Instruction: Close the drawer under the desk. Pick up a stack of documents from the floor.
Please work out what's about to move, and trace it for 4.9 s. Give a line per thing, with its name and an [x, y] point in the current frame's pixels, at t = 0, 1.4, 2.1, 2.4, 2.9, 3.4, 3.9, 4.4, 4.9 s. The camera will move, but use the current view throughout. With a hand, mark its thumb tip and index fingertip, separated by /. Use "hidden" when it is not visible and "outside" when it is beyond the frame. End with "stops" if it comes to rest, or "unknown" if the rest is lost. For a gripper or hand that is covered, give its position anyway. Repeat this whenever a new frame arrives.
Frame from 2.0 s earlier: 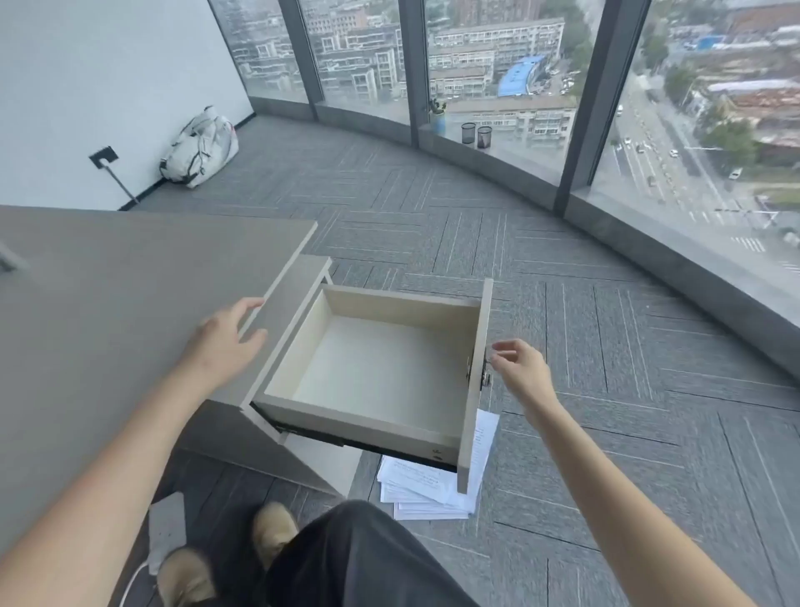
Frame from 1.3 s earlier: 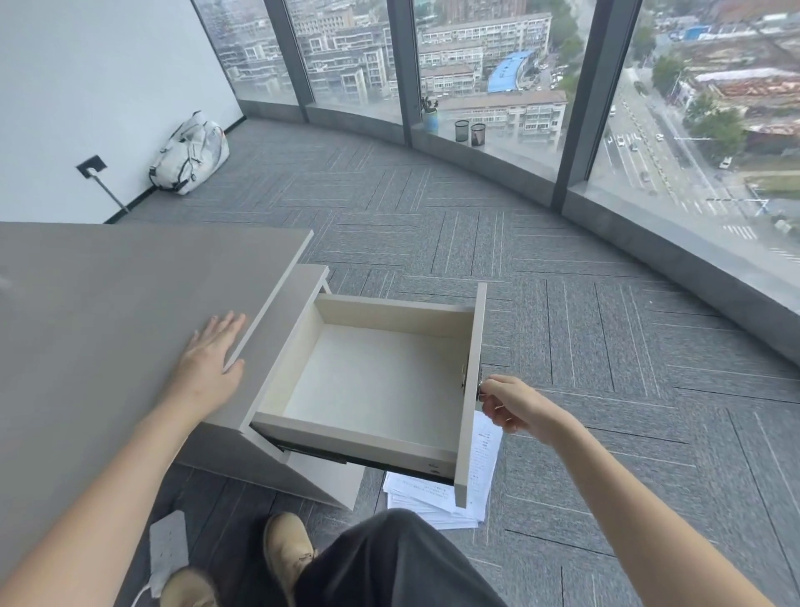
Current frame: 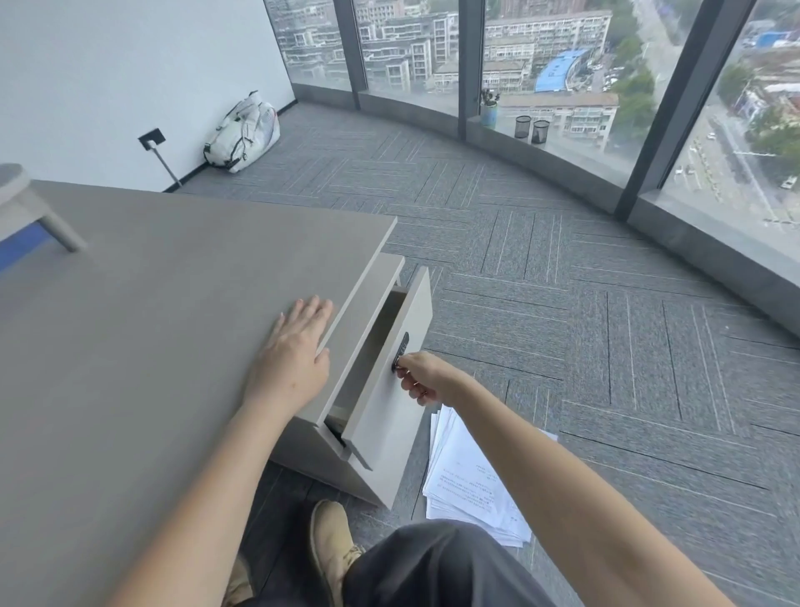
light gray drawer with combination lock: [388, 365] [369, 352] [375, 340] stops
stack of white printed documents: [472, 482] [472, 482] [472, 482] [472, 482] [472, 482] [472, 482] [472, 482] [472, 482] [493, 429]
left hand: [318, 342]/[321, 292] [320, 343]/[321, 291] [338, 367]/[341, 340] [379, 397]/[390, 385] [439, 406]/[439, 392] [463, 411]/[464, 406] [452, 431]/[451, 430] [443, 446]/[428, 439] [436, 449]/[432, 445]
right hand: [405, 371]/[406, 375] [392, 359]/[386, 358] [402, 364]/[412, 358] [461, 379]/[459, 366] [555, 399]/[550, 378] [553, 405]/[553, 414] [518, 432]/[517, 435] [542, 474]/[549, 472] [536, 468]/[531, 468]

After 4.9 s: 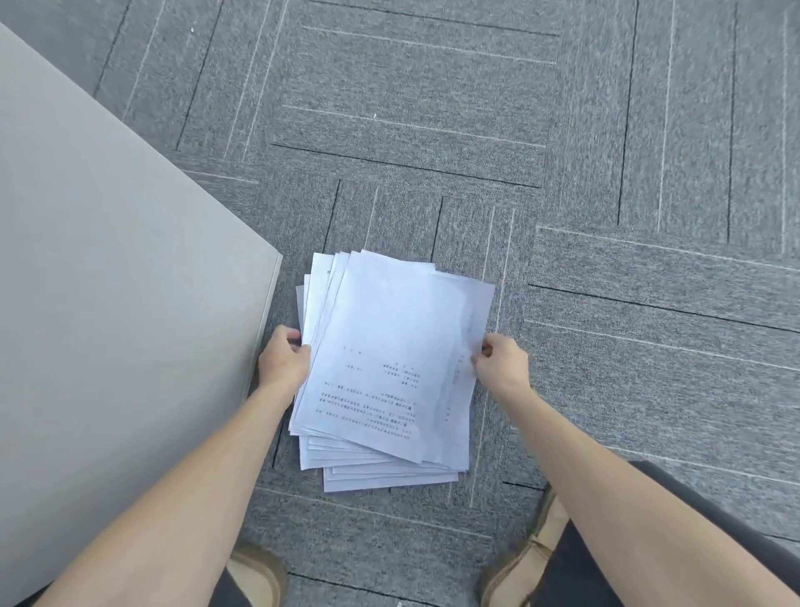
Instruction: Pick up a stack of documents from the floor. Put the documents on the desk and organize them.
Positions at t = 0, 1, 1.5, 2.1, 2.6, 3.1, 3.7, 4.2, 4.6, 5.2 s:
stack of white printed documents: [390, 365] [389, 369] [383, 370] [387, 337] hidden hidden hidden hidden hidden hidden
left hand: [305, 349]/[300, 339] [326, 370]/[319, 363] [340, 376]/[325, 373] [340, 346]/[342, 346] unknown
right hand: [485, 357]/[475, 358] [456, 362]/[453, 357] [432, 373]/[431, 357] [449, 338]/[448, 324] unknown

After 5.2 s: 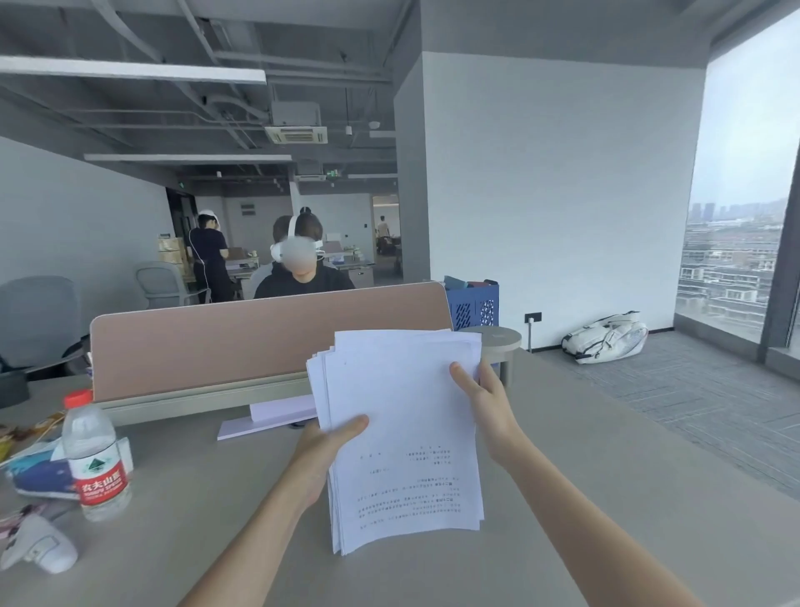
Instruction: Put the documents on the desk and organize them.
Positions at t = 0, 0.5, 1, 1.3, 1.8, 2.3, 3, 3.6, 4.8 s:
stack of white printed documents: [400, 436] [401, 439] [403, 434] [403, 439] [405, 439] [408, 430] [409, 428] [428, 452] [543, 431]
left hand: [369, 423]/[368, 410] [370, 414]/[371, 402] [374, 425]/[380, 415] [374, 426]/[380, 417] [377, 437]/[380, 431] [373, 433]/[377, 432] [386, 467]/[387, 467] [393, 454]/[400, 463] [503, 429]/[503, 424]
right hand: [450, 366]/[446, 366] [438, 352]/[446, 351] [434, 366]/[429, 335] [435, 367]/[429, 337] [447, 393]/[454, 365] [455, 395]/[452, 396] [457, 447]/[450, 445] [479, 456]/[466, 467] [593, 419]/[585, 426]

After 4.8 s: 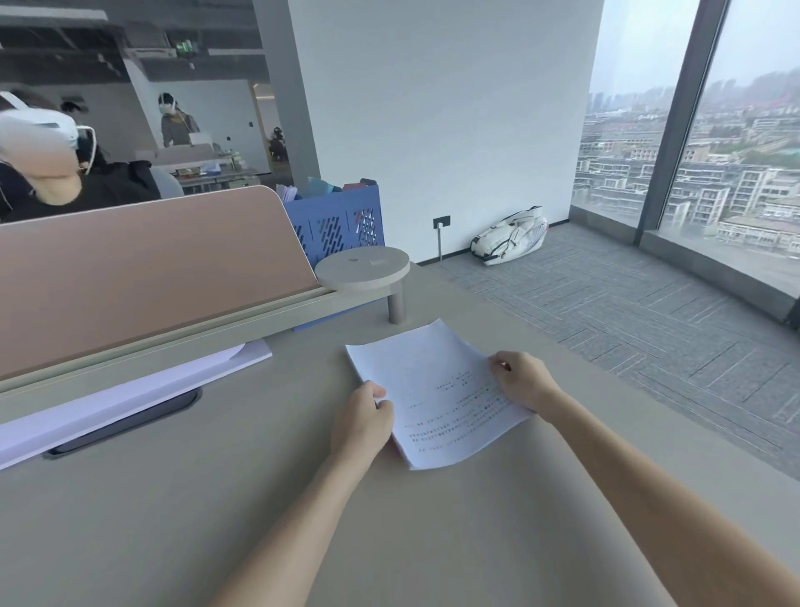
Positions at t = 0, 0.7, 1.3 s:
stack of white printed documents: [438, 393] [443, 373] [442, 373]
left hand: [381, 406]/[384, 393] [395, 383]/[392, 392] [397, 384]/[394, 390]
right hand: [500, 365]/[490, 372] [509, 350]/[502, 359] [506, 351]/[503, 357]

